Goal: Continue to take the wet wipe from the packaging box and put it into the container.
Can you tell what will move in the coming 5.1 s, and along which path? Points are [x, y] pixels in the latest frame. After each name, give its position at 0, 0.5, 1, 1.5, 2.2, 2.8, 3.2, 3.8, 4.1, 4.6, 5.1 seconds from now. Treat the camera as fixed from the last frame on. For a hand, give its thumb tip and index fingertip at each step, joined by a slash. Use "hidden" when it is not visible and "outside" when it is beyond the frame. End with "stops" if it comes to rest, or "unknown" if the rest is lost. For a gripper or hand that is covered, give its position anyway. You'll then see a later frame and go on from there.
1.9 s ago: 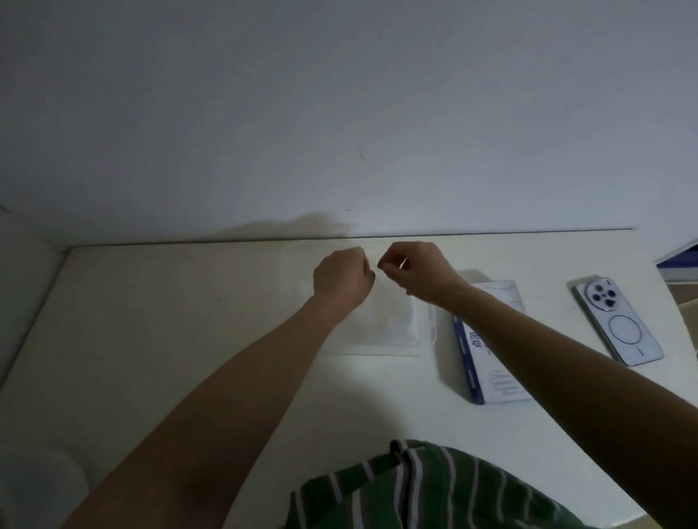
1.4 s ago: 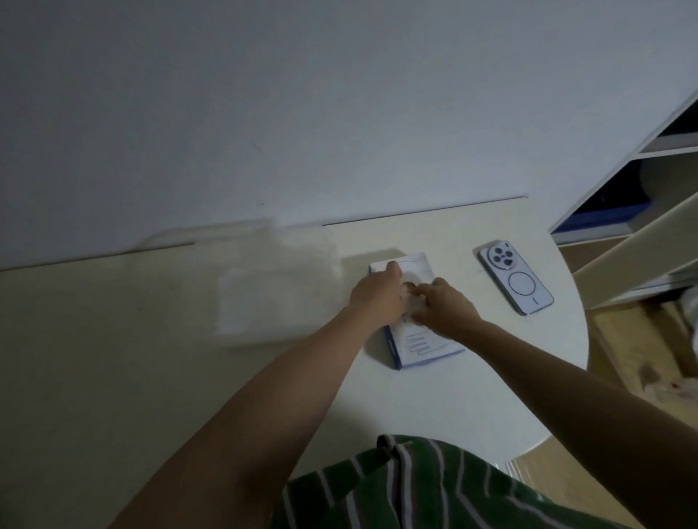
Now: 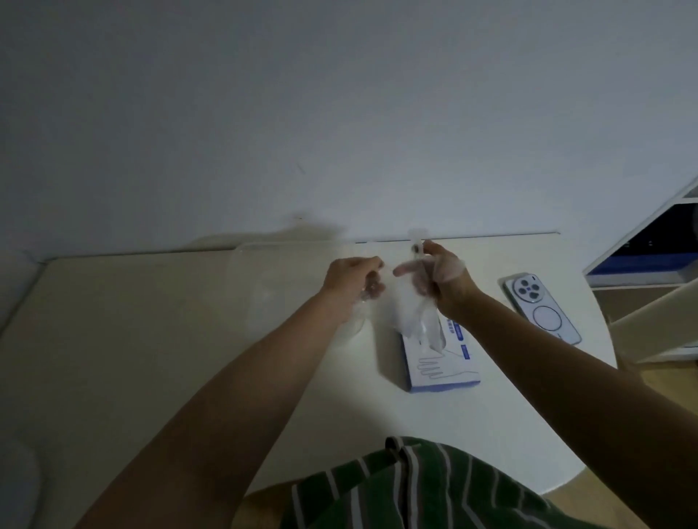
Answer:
clear plastic glove: [418, 294] [313, 295] [312, 298] [311, 311] [334, 307] hidden hidden hidden hidden hidden hidden
clear plastic glove: hidden hidden hidden hidden hidden hidden [436, 326] [458, 290] [438, 284] [350, 292] [301, 297]
left hand: [381, 264]/[381, 271] [261, 263]/[261, 271] [288, 287]/[288, 267] [293, 331]/[289, 287] [326, 261]/[327, 254] [426, 343]/[417, 306] [426, 349]/[419, 300] [427, 312]/[416, 302] [416, 235]/[417, 255] [316, 249]/[322, 264] [260, 256]/[260, 270]
right hand: [425, 246]/[411, 256] [348, 230]/[344, 225] [306, 325]/[304, 291] [321, 334]/[319, 286] [349, 254]/[341, 256] [430, 334]/[434, 325] [438, 324]/[439, 325] [487, 272]/[476, 274] [465, 267]/[447, 271] [358, 273]/[362, 261] [305, 269]/[292, 265]

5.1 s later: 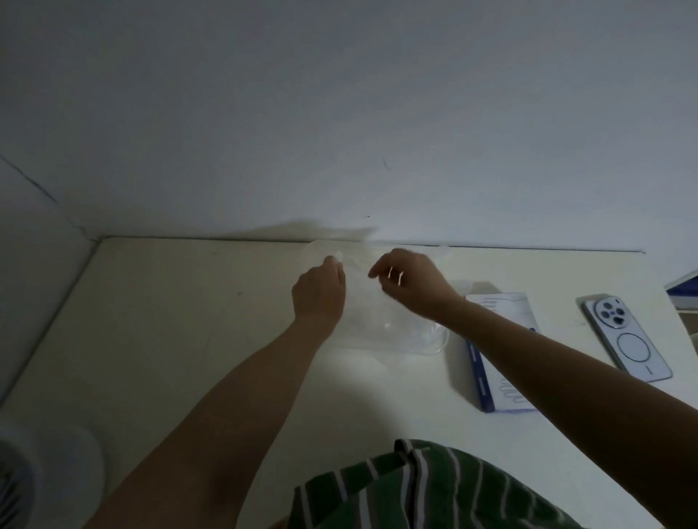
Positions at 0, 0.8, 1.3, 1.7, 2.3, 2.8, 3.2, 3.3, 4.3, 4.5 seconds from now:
clear plastic glove: hidden hidden hidden [522, 349] [527, 341] [550, 325] [589, 313] [587, 315] [432, 305] [390, 300]
left hand: [334, 258]/[331, 271] [359, 334]/[347, 279] [355, 312]/[346, 288] [458, 275]/[457, 270] [506, 371]/[490, 319] [508, 368]/[491, 311] [506, 368]/[490, 320] [505, 350]/[490, 318] [377, 254]/[373, 271] [331, 257]/[327, 269]
right hand: [385, 276]/[372, 271] [384, 333]/[383, 287] [374, 316]/[376, 285] [480, 281]/[475, 285] [526, 331]/[529, 343] [566, 307]/[557, 323] [618, 287]/[610, 301] [617, 290]/[609, 300] [457, 257]/[456, 263] [432, 234]/[432, 227]

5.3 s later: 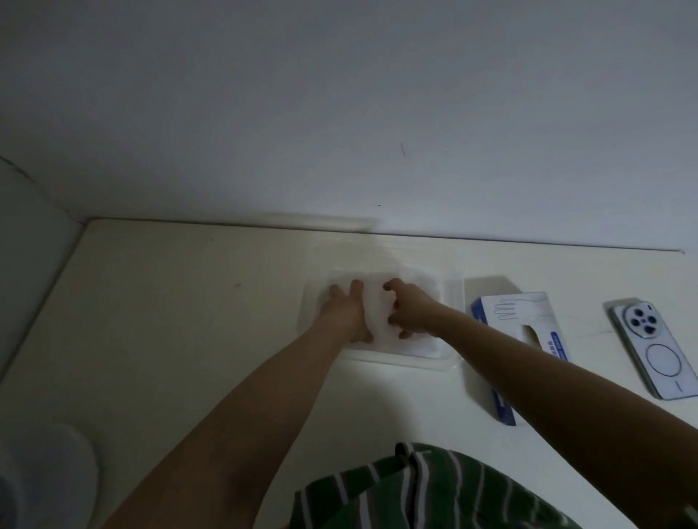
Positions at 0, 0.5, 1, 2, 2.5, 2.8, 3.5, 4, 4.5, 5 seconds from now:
clear plastic glove: hidden hidden hidden [547, 352] [576, 321] [557, 322] [409, 308] [371, 307] stops
left hand: [373, 338]/[356, 285] [365, 339]/[352, 283] [484, 277]/[483, 270] [526, 385]/[513, 331] [520, 295]/[521, 317] [539, 252]/[542, 292] [349, 258]/[346, 276] [335, 271]/[332, 264] [359, 344]/[353, 285] [364, 331]/[355, 282]
right hand: [391, 320]/[386, 286] [380, 341]/[395, 280] [504, 280]/[493, 282] [561, 329]/[555, 332] [611, 320]/[603, 331] [582, 302]/[564, 308] [473, 262]/[460, 259] [389, 304]/[377, 284] [391, 343]/[386, 285] [384, 341]/[388, 287]

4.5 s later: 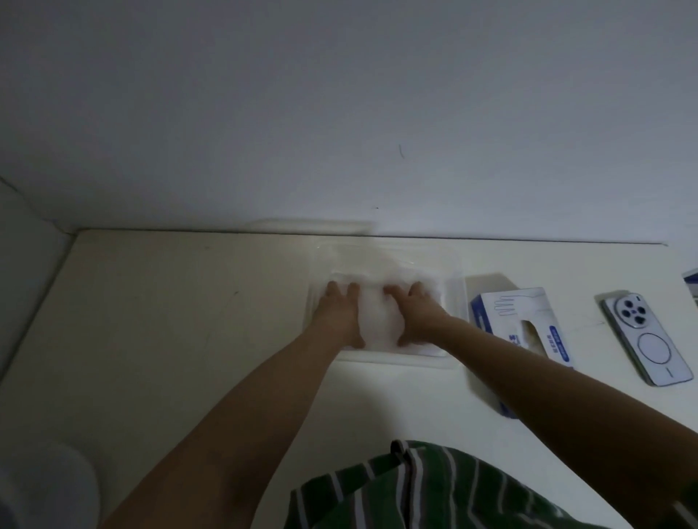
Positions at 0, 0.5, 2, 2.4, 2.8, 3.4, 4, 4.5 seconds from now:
clear plastic glove: hidden hidden [577, 321] [557, 312] [479, 313] [389, 309] [376, 309] [376, 313]
left hand: [362, 346]/[353, 287] [367, 333]/[355, 285] [519, 386]/[501, 335] [526, 291]/[532, 299] [486, 278]/[477, 290] [355, 263]/[350, 279] [364, 326]/[356, 288] [363, 340]/[350, 277]
right hand: [394, 343]/[386, 286] [386, 342]/[388, 288] [616, 298]/[607, 302] [606, 309]/[593, 316] [528, 295]/[523, 309] [413, 263]/[395, 263] [384, 317]/[373, 289] [382, 343]/[387, 283]

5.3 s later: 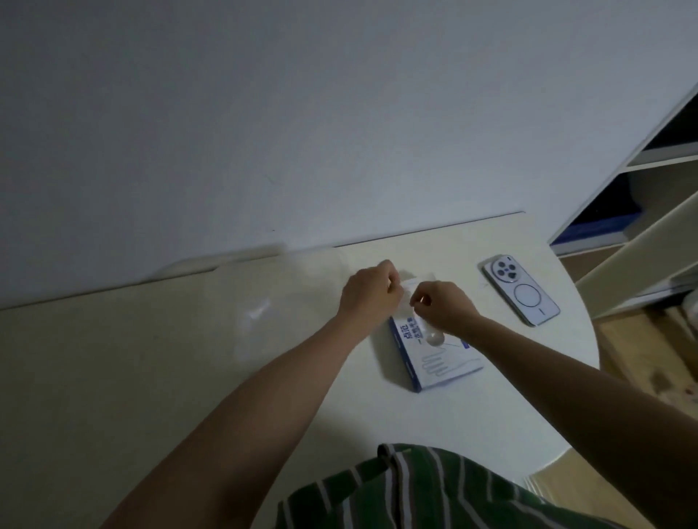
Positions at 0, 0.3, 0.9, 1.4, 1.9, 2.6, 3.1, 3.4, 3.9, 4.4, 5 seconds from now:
clear plastic glove: hidden hidden [436, 290] [423, 284] [346, 297] [280, 317] [289, 321] [291, 321] [310, 324] hidden hidden
left hand: [393, 281]/[393, 282] [421, 338]/[402, 302] [419, 352]/[398, 301] [400, 252]/[400, 270] [303, 261]/[301, 269] [240, 288]/[235, 283] [275, 342]/[267, 302] [277, 341]/[265, 308] [291, 269]/[294, 265] [411, 306]/[410, 287] [419, 333]/[405, 304]
right hand: [419, 301]/[412, 302] [423, 331]/[426, 320] [453, 269]/[441, 273] [438, 256]/[425, 269] [369, 274]/[369, 272] [287, 297]/[273, 296] [299, 334]/[289, 294] [299, 340]/[311, 293] [323, 262]/[310, 263] [425, 314]/[420, 315] [445, 280]/[442, 284]

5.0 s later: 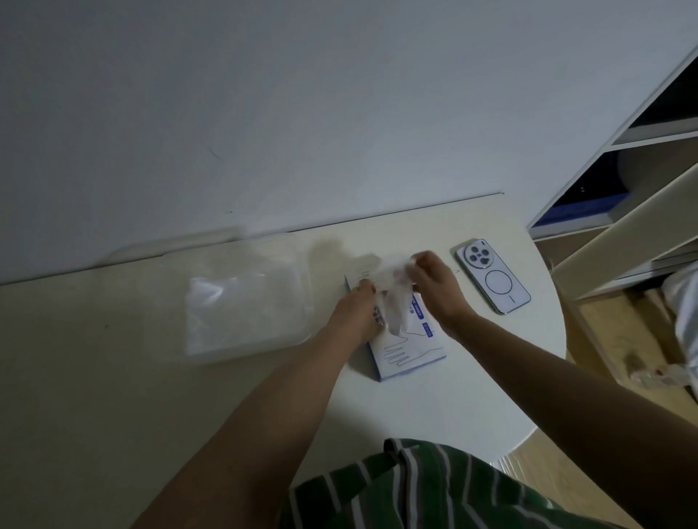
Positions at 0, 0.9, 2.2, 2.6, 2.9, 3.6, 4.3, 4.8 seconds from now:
clear plastic glove: [395, 286] [339, 288] [253, 312] [253, 311] [253, 311] hidden hidden hidden
clear plastic glove: hidden hidden hidden hidden hidden hidden [398, 296] [402, 275]
left hand: [383, 322]/[371, 292] [294, 246]/[298, 257] [250, 316]/[237, 294] [252, 340]/[226, 291] [238, 311]/[218, 288] [393, 316]/[376, 290] [387, 335]/[371, 293] [379, 265]/[359, 248]
right hand: [409, 268]/[406, 272] [313, 241]/[308, 282] [265, 333]/[255, 289] [248, 318]/[276, 280] [257, 310]/[260, 280] [389, 319]/[382, 300] [413, 262]/[409, 268] [422, 261]/[406, 262]

